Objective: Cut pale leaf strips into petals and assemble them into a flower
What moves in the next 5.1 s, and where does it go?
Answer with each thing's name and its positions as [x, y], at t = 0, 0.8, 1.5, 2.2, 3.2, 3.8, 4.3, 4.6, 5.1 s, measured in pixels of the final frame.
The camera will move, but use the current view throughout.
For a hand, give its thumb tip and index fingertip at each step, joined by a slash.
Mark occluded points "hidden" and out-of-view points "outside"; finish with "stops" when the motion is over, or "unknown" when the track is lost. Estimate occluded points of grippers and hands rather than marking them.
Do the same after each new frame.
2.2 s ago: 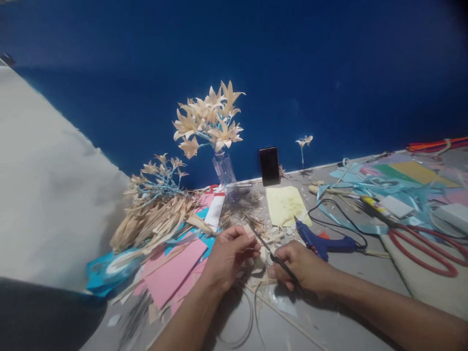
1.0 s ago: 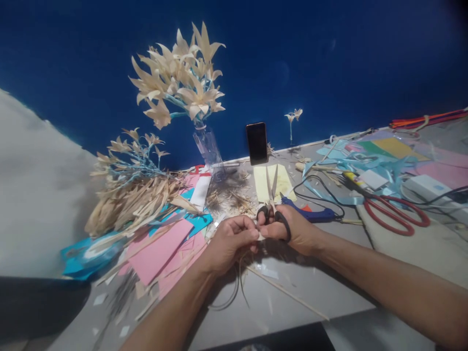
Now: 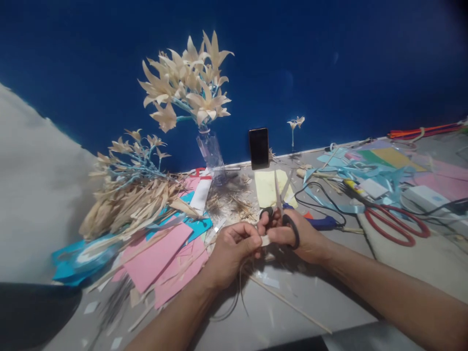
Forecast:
black-handled scissors: [279, 207] [279, 206] [278, 206] [281, 207] [280, 201] [263, 237] [262, 241] stops
pale leaf petal piece: [265, 240] [266, 238] [262, 234] [261, 233] [260, 233] [241, 224] [239, 228] stops
left hand: [263, 238]/[257, 244] [262, 238]/[258, 245] [260, 232]/[256, 241] [252, 233]/[254, 238] [258, 236]/[254, 242] [239, 224]/[233, 229] [237, 226]/[231, 229] stops
right hand: [266, 238]/[264, 228] [270, 238]/[266, 231] [266, 237]/[263, 227] [264, 233]/[265, 227] [269, 227]/[266, 224] [263, 258]/[267, 263] [265, 267]/[274, 272] [264, 266]/[276, 271] [263, 269]/[282, 268]

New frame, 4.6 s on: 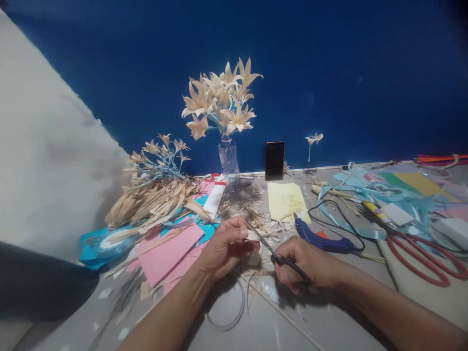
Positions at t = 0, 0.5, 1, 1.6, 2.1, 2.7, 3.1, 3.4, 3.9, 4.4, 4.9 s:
black-handled scissors: [274, 253] [273, 256] [273, 240] [268, 248] [268, 250] [268, 252] stops
pale leaf petal piece: [252, 236] [251, 236] [248, 215] [255, 222] [254, 225] [253, 225] stops
left hand: [251, 233]/[244, 234] [250, 231]/[244, 232] [252, 223]/[241, 224] [259, 227]/[250, 233] [258, 227]/[252, 232] [259, 228]/[250, 235] [259, 229]/[250, 236] [261, 231]/[251, 237] [263, 233]/[252, 241] [261, 235]/[250, 241] [259, 234]/[249, 241]
right hand: [274, 280]/[286, 287] [272, 282]/[292, 285] [269, 253]/[271, 272] [265, 264]/[275, 283] [261, 268]/[278, 285] [262, 273]/[277, 286] [260, 272]/[279, 286] [260, 273]/[277, 285] [261, 278]/[278, 287] [258, 276]/[278, 290] [260, 277]/[280, 293]

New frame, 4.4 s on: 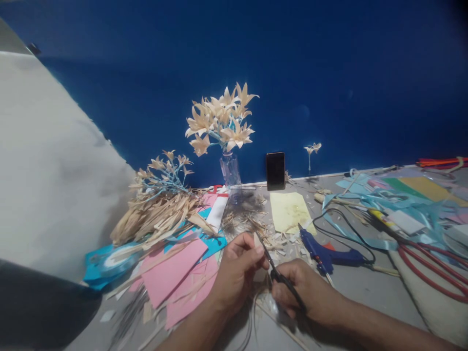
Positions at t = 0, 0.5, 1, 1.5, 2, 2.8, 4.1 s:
black-handled scissors: [273, 269] [273, 269] [274, 267] [297, 237] [299, 236] [298, 236] [274, 268]
pale leaf petal piece: [257, 242] [256, 241] [255, 240] [274, 254] [275, 255] [275, 256] [259, 248]
left hand: [266, 249]/[255, 255] [264, 248]/[254, 255] [262, 247]/[252, 253] [276, 256]/[265, 258] [280, 261]/[271, 262] [280, 260]/[269, 263] [263, 249]/[256, 254]
right hand: [266, 294]/[288, 309] [267, 295]/[289, 312] [267, 290]/[292, 313] [273, 264]/[277, 254] [276, 267]/[284, 254] [275, 265]/[280, 253] [270, 291]/[289, 306]

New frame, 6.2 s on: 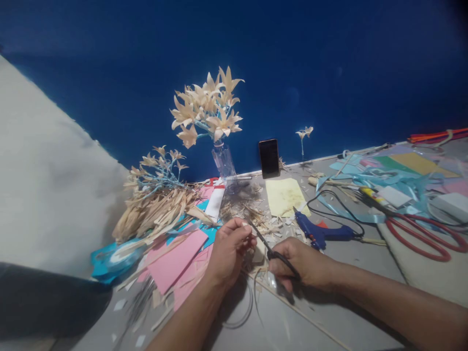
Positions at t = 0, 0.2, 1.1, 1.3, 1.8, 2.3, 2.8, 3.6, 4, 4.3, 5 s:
black-handled scissors: [270, 251] [284, 220] [274, 242] [274, 249] [273, 244] [288, 217] [272, 241] [270, 246] [288, 214] [292, 215] [295, 215]
pale leaf petal piece: [252, 231] [258, 232] [259, 231] [256, 235] [256, 233] [273, 245] [255, 224] [255, 225] [270, 241] stops
left hand: [253, 227]/[246, 231] [262, 231]/[255, 234] [260, 232]/[254, 236] [258, 232]/[250, 238] [258, 232]/[252, 237] [273, 251]/[268, 250] [259, 230]/[254, 236] [259, 232]/[253, 237] [272, 251]/[266, 251] [265, 233]/[267, 243] [280, 249]/[274, 248]
right hand: [263, 268]/[285, 285] [266, 250]/[272, 239] [271, 260]/[286, 275] [272, 271]/[291, 282] [267, 263]/[285, 269] [271, 246]/[277, 236] [265, 255]/[276, 276] [263, 262]/[287, 281] [270, 243]/[274, 233] [274, 240]/[279, 233] [275, 242]/[280, 237]

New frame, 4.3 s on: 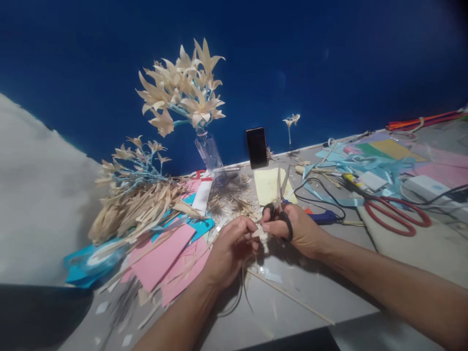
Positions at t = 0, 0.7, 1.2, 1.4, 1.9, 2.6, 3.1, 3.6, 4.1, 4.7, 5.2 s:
black-handled scissors: [279, 204] [281, 204] [282, 202] [280, 202] [291, 183] [296, 180] [289, 191] [282, 193] [272, 201] [270, 209] [259, 232]
pale leaf petal piece: [260, 230] [258, 233] [260, 230] [260, 229] [243, 180] hidden hidden hidden hidden hidden hidden
small pale leaf strip: hidden hidden hidden hidden hidden hidden [216, 257] [235, 243] [236, 230] [256, 233] [253, 238]
left hand: [252, 223]/[254, 234] [265, 239]/[260, 238] [255, 231]/[257, 227] [258, 231]/[258, 237] [242, 180]/[243, 183] [226, 164]/[229, 174] [211, 246]/[215, 252] [236, 241]/[237, 245] [232, 222]/[230, 232] [249, 226]/[249, 236] [253, 236]/[252, 245]
right hand: [260, 230]/[266, 223] [261, 232]/[266, 227] [264, 226]/[268, 225] [262, 227]/[266, 226] [274, 196]/[275, 199] [278, 193]/[279, 197] [273, 212]/[274, 206] [266, 213]/[271, 209] [260, 227]/[263, 219] [258, 233]/[262, 225] [269, 239]/[269, 240]

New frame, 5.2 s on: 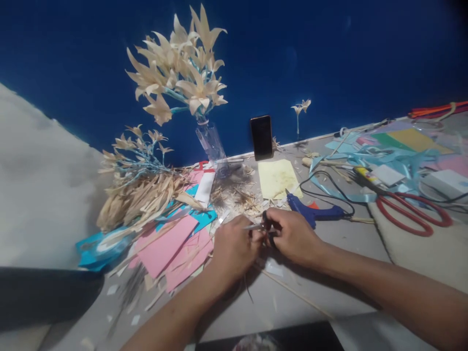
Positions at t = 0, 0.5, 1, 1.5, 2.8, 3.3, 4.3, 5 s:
black-handled scissors: [262, 225] [265, 223] [266, 224] [264, 223] [273, 211] [273, 201] [279, 203] [262, 223]
small pale leaf strip: [255, 231] [257, 227] [257, 228] [256, 229] [231, 214] [254, 220] [254, 223] [244, 213]
left hand: [256, 230]/[254, 238] [254, 231]/[254, 244] [255, 233]/[258, 245] [254, 232]/[256, 244] [233, 216]/[236, 224] [247, 221]/[252, 220] [258, 223]/[250, 230] [247, 218]/[242, 222]
right hand: [271, 233]/[272, 234] [267, 231]/[274, 233] [267, 232]/[274, 233] [267, 233]/[272, 233] [270, 223]/[271, 222] [261, 215]/[264, 227] [260, 231]/[266, 220] [253, 240]/[262, 250]

